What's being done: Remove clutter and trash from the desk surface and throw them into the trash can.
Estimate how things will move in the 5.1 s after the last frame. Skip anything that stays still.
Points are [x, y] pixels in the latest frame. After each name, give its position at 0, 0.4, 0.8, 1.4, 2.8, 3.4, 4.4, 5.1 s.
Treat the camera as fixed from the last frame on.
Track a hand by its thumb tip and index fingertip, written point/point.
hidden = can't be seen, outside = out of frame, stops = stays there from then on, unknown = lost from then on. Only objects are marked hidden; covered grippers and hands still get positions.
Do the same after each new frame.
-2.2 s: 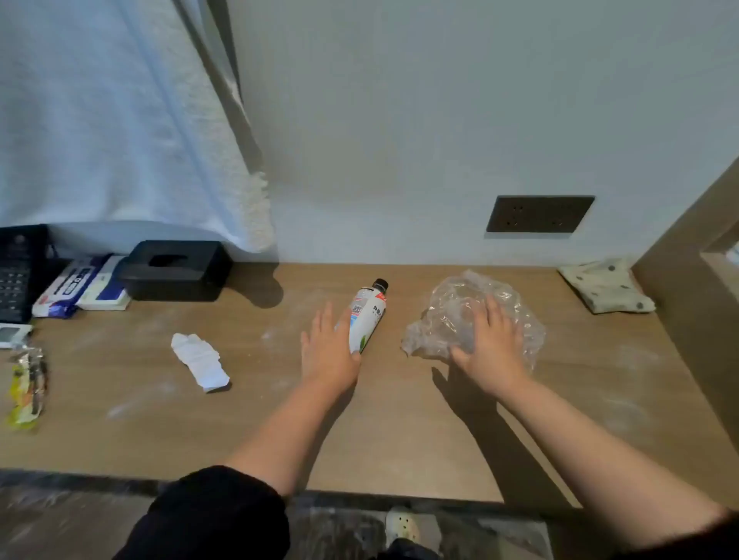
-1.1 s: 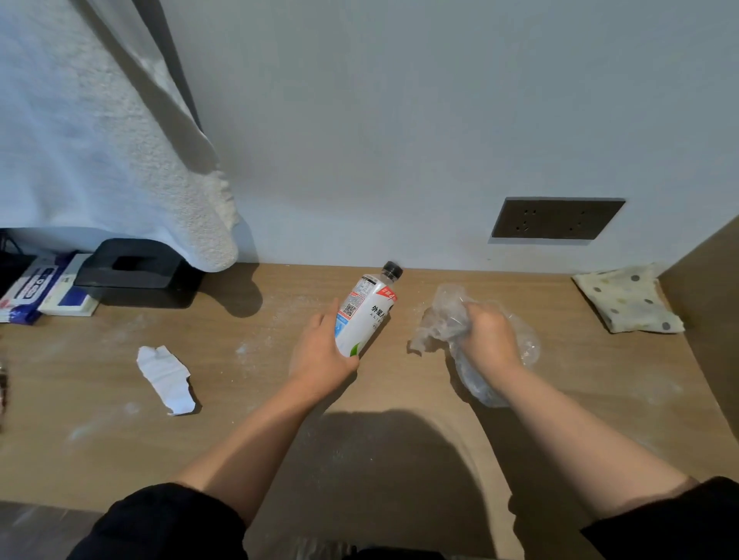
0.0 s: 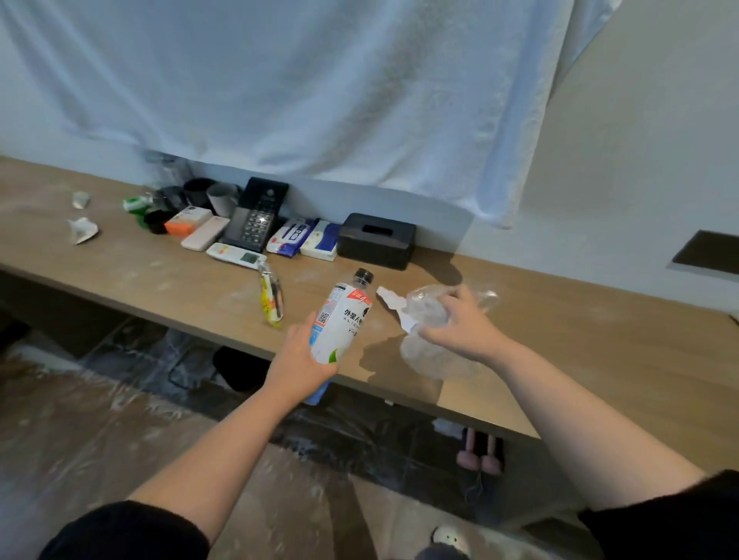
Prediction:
white drink bottle with black cap: [337, 324] [274, 305] [167, 256] [17, 228] [92, 345] [189, 341] [230, 340] hidden
clear plastic bag: [436, 331] [355, 291] [236, 243] [89, 226] [114, 363] [224, 348] hidden hidden
left hand: [342, 364]/[323, 313] [277, 337]/[256, 294] [169, 285]/[148, 250] [26, 253]/outside [77, 366]/[87, 346] [179, 357]/[182, 342] [205, 354]/[211, 337] [165, 362]/[171, 338]
right hand: [418, 327]/[431, 314] [360, 294]/[351, 284] [238, 235]/[235, 226] [95, 224]/[96, 217] [120, 348]/[130, 347] [226, 338]/[236, 335] [236, 321]/[243, 330] [176, 357]/[197, 338]

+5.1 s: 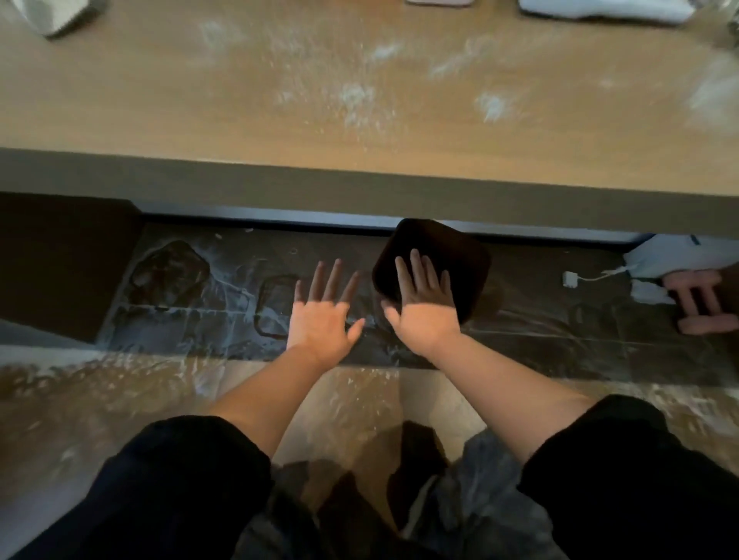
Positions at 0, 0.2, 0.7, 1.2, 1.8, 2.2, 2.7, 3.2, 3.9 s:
left hand: [365, 314]/[354, 267] [357, 339]/[340, 282] [484, 203]/[468, 21] outside outside outside outside outside outside
right hand: [384, 299]/[401, 256] [403, 324]/[425, 270] [577, 176]/[632, 43] outside outside outside outside outside outside

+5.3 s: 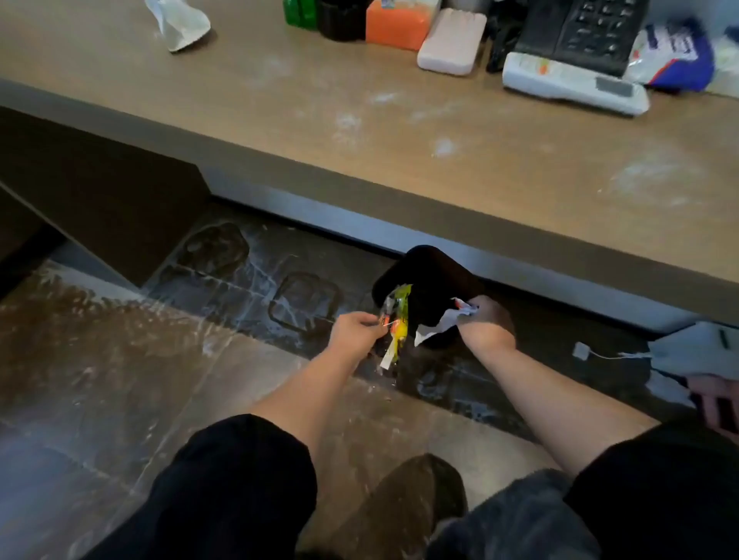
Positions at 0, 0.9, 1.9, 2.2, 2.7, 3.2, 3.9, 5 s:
large folded white paper piece: [179, 22] [179, 22] [179, 22] [179, 22] [179, 22] [179, 22] [166, 11] outside
left hand: [384, 331]/[379, 329] [409, 320]/[408, 284] [265, 149]/[270, 54] outside outside outside outside outside
right hand: [464, 312]/[465, 310] [422, 314]/[439, 283] [345, 160]/[393, 80] [258, 24]/outside outside outside [172, 5]/[180, 11] outside

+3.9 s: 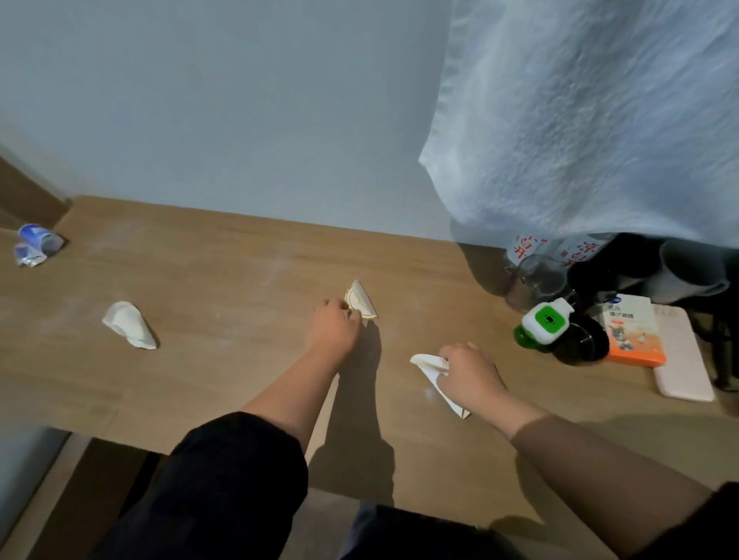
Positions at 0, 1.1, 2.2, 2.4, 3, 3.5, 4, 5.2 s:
large folded white paper piece: [440, 380] [445, 334] [717, 553] outside outside [640, 499] hidden hidden
small folded cream paper piece: [360, 300] [379, 301] [645, 538] outside outside outside [624, 555] hidden
left hand: [353, 310]/[344, 307] [372, 307]/[371, 307] [642, 557]/[629, 529] outside outside outside/[600, 556] outside/[620, 558] outside
right hand: [443, 373]/[442, 367] [446, 320]/[454, 323] outside/[729, 546] outside outside [639, 521]/[649, 496] [620, 534]/[607, 524] outside/[650, 550]

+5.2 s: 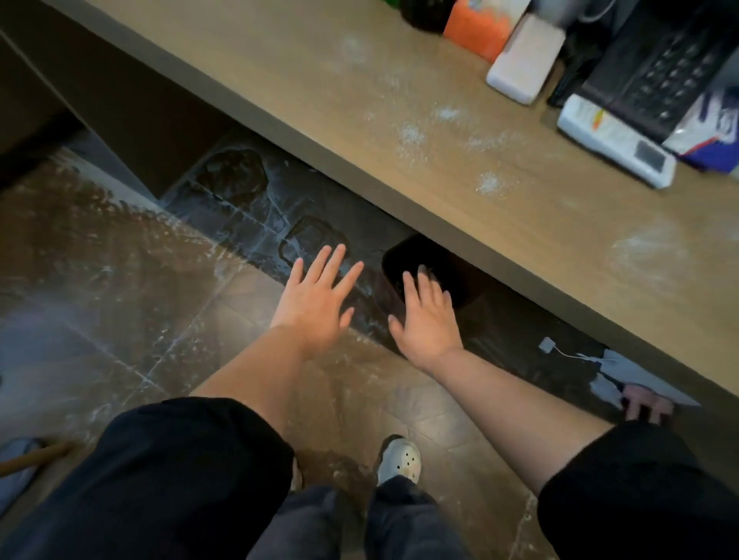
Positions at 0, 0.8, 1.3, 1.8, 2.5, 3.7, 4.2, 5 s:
left hand: [357, 300]/[360, 252] outside outside outside outside outside outside outside
right hand: [390, 310]/[410, 267] outside outside outside outside outside outside outside

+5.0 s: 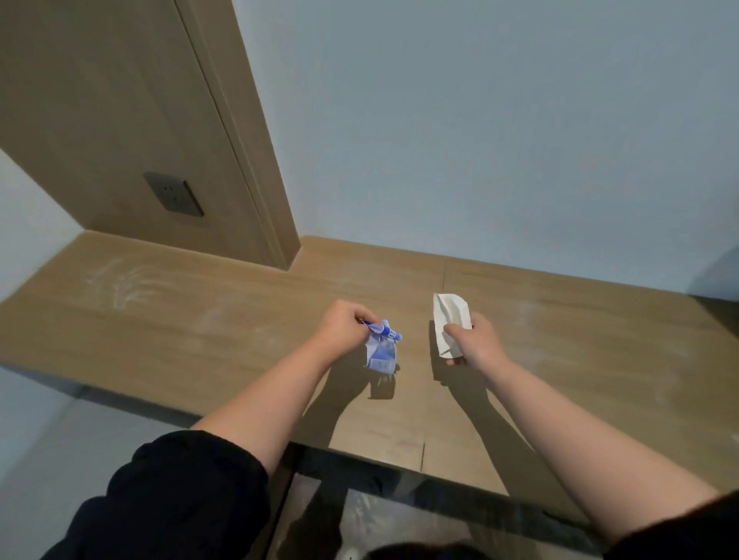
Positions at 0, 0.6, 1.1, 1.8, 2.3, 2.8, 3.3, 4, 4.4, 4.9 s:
crushed white paper piece: [450, 323] [630, 324] outside outside outside outside outside hidden hidden hidden
crumpled blue and white wrapper: [382, 345] [578, 349] [697, 427] outside outside outside outside outside outside outside
left hand: [365, 333]/[378, 331] [575, 343]/[579, 334] [698, 427]/[697, 404] outside outside outside outside outside outside outside
right hand: [447, 329]/[450, 323] [636, 329]/[631, 321] outside outside outside outside outside outside outside outside

